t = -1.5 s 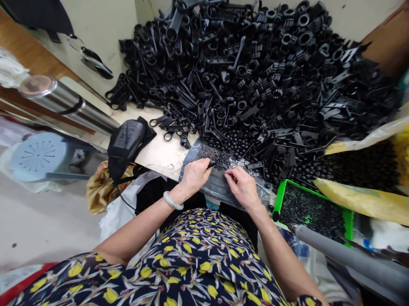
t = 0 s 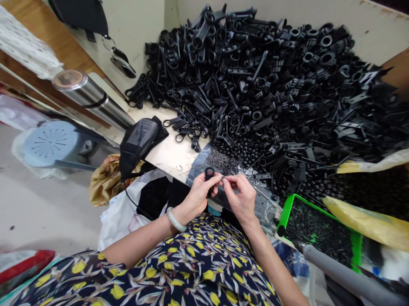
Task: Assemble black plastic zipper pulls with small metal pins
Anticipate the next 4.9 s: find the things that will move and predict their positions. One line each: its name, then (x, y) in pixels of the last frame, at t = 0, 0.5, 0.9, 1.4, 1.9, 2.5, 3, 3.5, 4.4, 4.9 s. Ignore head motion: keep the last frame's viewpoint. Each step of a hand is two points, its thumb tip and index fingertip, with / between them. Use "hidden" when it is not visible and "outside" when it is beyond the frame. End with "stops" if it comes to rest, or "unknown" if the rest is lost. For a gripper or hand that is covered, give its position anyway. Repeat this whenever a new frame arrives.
black plastic ring-ended pull: (209, 180) (211, 180) (211, 183) (211, 184) (211, 184) (212, 184) (215, 187) (215, 187) (221, 193) (220, 194)
left hand: (224, 176)/(220, 179) (225, 178)/(223, 181) (225, 182)/(222, 186) (226, 182)/(220, 186) (226, 182)/(221, 185) (226, 182)/(222, 187) (230, 184)/(227, 190) (229, 187)/(225, 192) (227, 197)/(229, 194) (225, 201)/(223, 195)
right hand: (226, 181)/(224, 182) (229, 181)/(227, 181) (228, 186)/(224, 185) (227, 188)/(224, 182) (228, 187)/(225, 183) (227, 187)/(225, 183) (230, 188)/(229, 187) (228, 191)/(227, 189) (232, 194)/(232, 193) (227, 194)/(225, 193)

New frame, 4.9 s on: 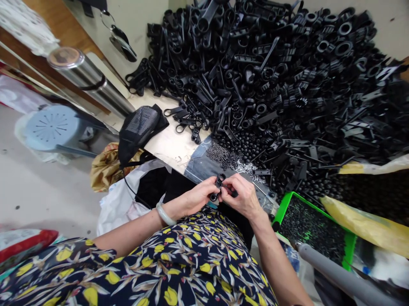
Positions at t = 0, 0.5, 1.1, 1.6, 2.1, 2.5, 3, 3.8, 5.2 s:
black plastic ring-ended pull: (217, 187) (216, 185) (217, 183) (217, 183) (218, 179) (215, 182) (217, 182) (219, 172) (220, 170)
left hand: (222, 194)/(221, 188) (220, 194)/(222, 187) (217, 195)/(223, 188) (216, 194)/(222, 188) (218, 193)/(221, 186) (217, 196)/(221, 186) (222, 182)/(222, 183) (223, 166)/(225, 166) (224, 171)/(225, 165)
right hand: (225, 188)/(223, 186) (222, 188)/(217, 185) (223, 188)/(220, 184) (222, 186)/(222, 187) (225, 186)/(221, 188) (222, 193)/(218, 192) (246, 175)/(240, 168) (277, 149)/(277, 141) (223, 188)/(225, 173)

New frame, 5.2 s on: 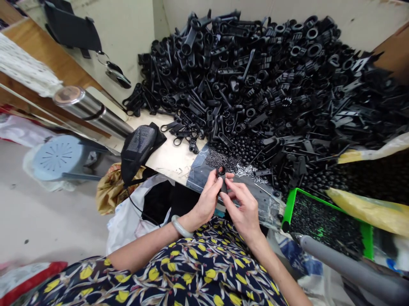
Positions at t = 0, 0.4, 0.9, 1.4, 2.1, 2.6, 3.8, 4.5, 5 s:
black plastic ring-ended pull: (220, 176) (220, 177) (219, 177) (218, 177) (219, 171) (220, 174) (217, 181) (232, 180) (228, 183)
black plastic insert piece: (223, 183) (224, 183) (222, 182) (219, 176) (219, 169) (222, 173) (218, 183) (233, 180) hidden
left hand: (223, 177)/(224, 171) (225, 178)/(225, 174) (226, 177)/(227, 177) (224, 177)/(227, 177) (222, 179)/(226, 176) (218, 183)/(222, 176) (214, 183)/(218, 172) (225, 178)/(232, 171) (249, 166)/(250, 164)
right hand: (225, 194)/(225, 179) (225, 193)/(225, 179) (222, 191)/(227, 183) (220, 188)/(217, 189) (229, 184)/(231, 172) (216, 178)/(214, 173) (222, 192)/(221, 187) (238, 182)/(239, 174) (261, 187)/(258, 183)

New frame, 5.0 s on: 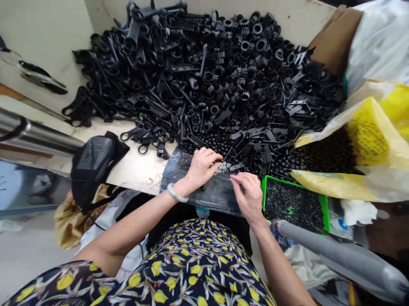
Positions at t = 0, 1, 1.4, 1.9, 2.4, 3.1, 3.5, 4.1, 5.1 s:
grey electric screwdriver: (342, 258) (342, 258) (342, 258) (342, 258) (342, 258) (342, 258) hidden hidden (224, 196)
black plastic ring-ended pull: (202, 184) (195, 193) (193, 191) (196, 192) (199, 191) hidden hidden hidden hidden
left hand: (220, 164)/(222, 161) (202, 191)/(202, 189) (200, 189)/(203, 185) (202, 190)/(205, 186) stops
right hand: (234, 182)/(231, 178) (216, 176)/(217, 176) (215, 176)/(216, 177) (216, 176)/(218, 178) (208, 190)/(205, 190) (212, 207)/(200, 201) unknown

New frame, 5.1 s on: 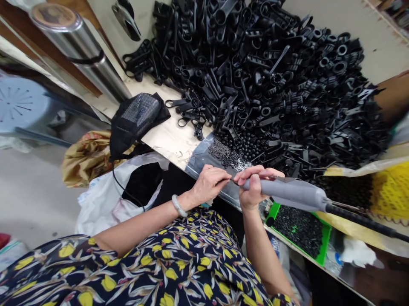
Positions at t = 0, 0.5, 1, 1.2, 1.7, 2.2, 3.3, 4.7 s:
grey electric screwdriver: (289, 192) (323, 223) hidden (372, 276) (370, 270) hidden (347, 250) (347, 250)
black plastic insert piece: hidden hidden hidden hidden hidden hidden (251, 124) (242, 151)
left hand: (229, 179)/(232, 180) (230, 181)/(230, 180) (225, 183)/(228, 180) (193, 186)/(199, 181) (172, 143)/(179, 133) (197, 119)/(206, 117) (226, 176)/(226, 172) (224, 162)/(225, 163)

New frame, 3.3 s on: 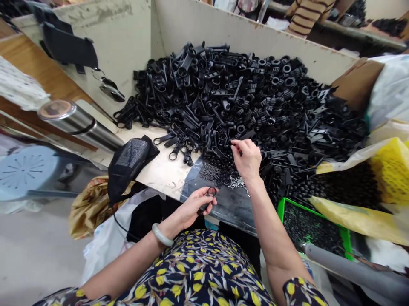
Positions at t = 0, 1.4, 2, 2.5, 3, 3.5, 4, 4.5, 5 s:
black plastic ring-ended pull: (207, 199) (206, 193) (210, 198) (212, 198) (210, 201) (212, 203) (215, 209) (206, 202) (207, 204)
black plastic insert piece: (230, 143) (227, 171) (216, 191) (215, 194) (213, 198) (214, 201) (217, 208) (209, 202) (210, 203)
left hand: (216, 199)/(218, 194) (211, 186)/(215, 185) (216, 195)/(223, 192) (214, 198)/(221, 194) (216, 201)/(220, 197) (216, 204)/(220, 201) (219, 212)/(225, 206) (212, 212)/(212, 196) (214, 212)/(211, 205)
right hand: (233, 147)/(232, 143) (229, 175)/(232, 166) (220, 198)/(219, 187) (218, 202)/(217, 192) (221, 204)/(215, 198) (223, 206)/(216, 204) (222, 209)/(221, 199) (213, 204)/(211, 193) (216, 202)/(210, 195)

